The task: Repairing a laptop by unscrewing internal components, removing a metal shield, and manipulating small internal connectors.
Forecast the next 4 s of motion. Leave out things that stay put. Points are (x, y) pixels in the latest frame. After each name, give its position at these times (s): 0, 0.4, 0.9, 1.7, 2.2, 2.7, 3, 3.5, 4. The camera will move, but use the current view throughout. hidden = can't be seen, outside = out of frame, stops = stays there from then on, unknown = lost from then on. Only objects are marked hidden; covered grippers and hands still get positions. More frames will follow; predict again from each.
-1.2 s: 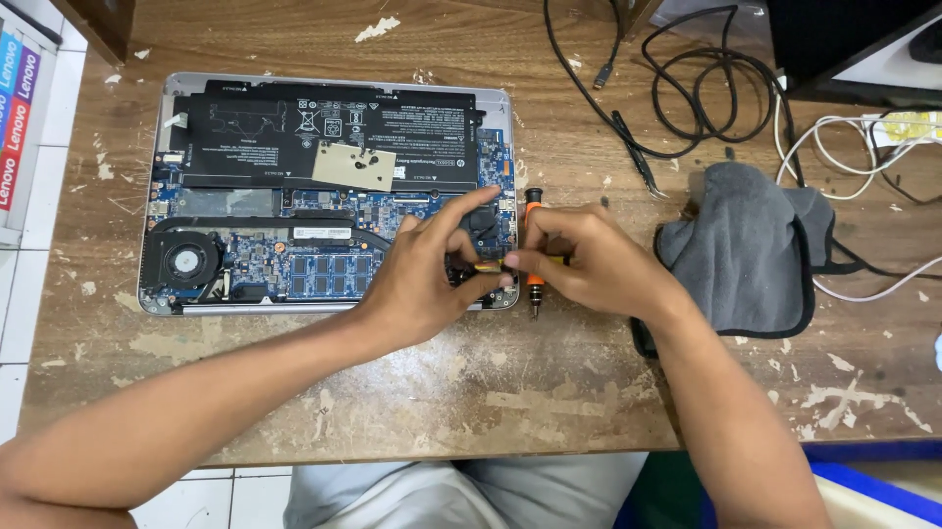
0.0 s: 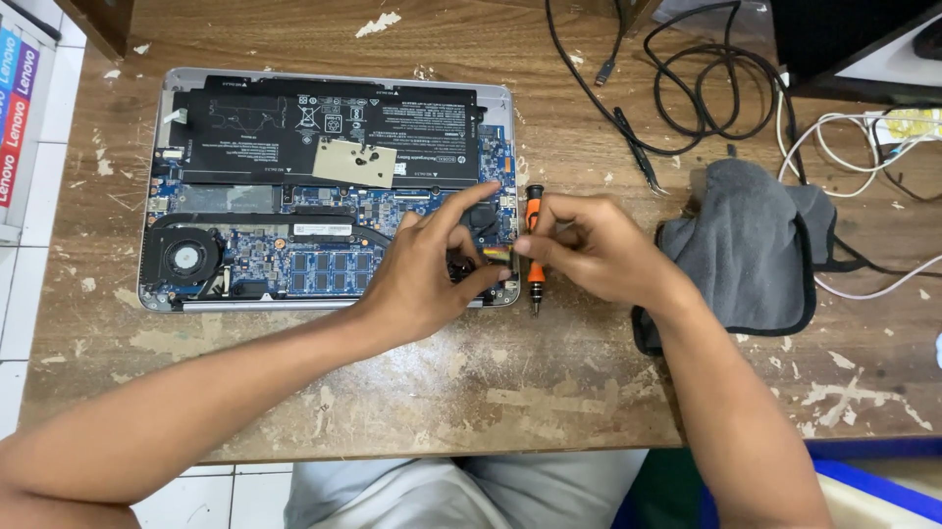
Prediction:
small yellow-handled brush: (528, 248) (529, 246) (525, 255) (526, 265) (527, 247) (524, 267) (523, 263) (526, 247) (525, 265)

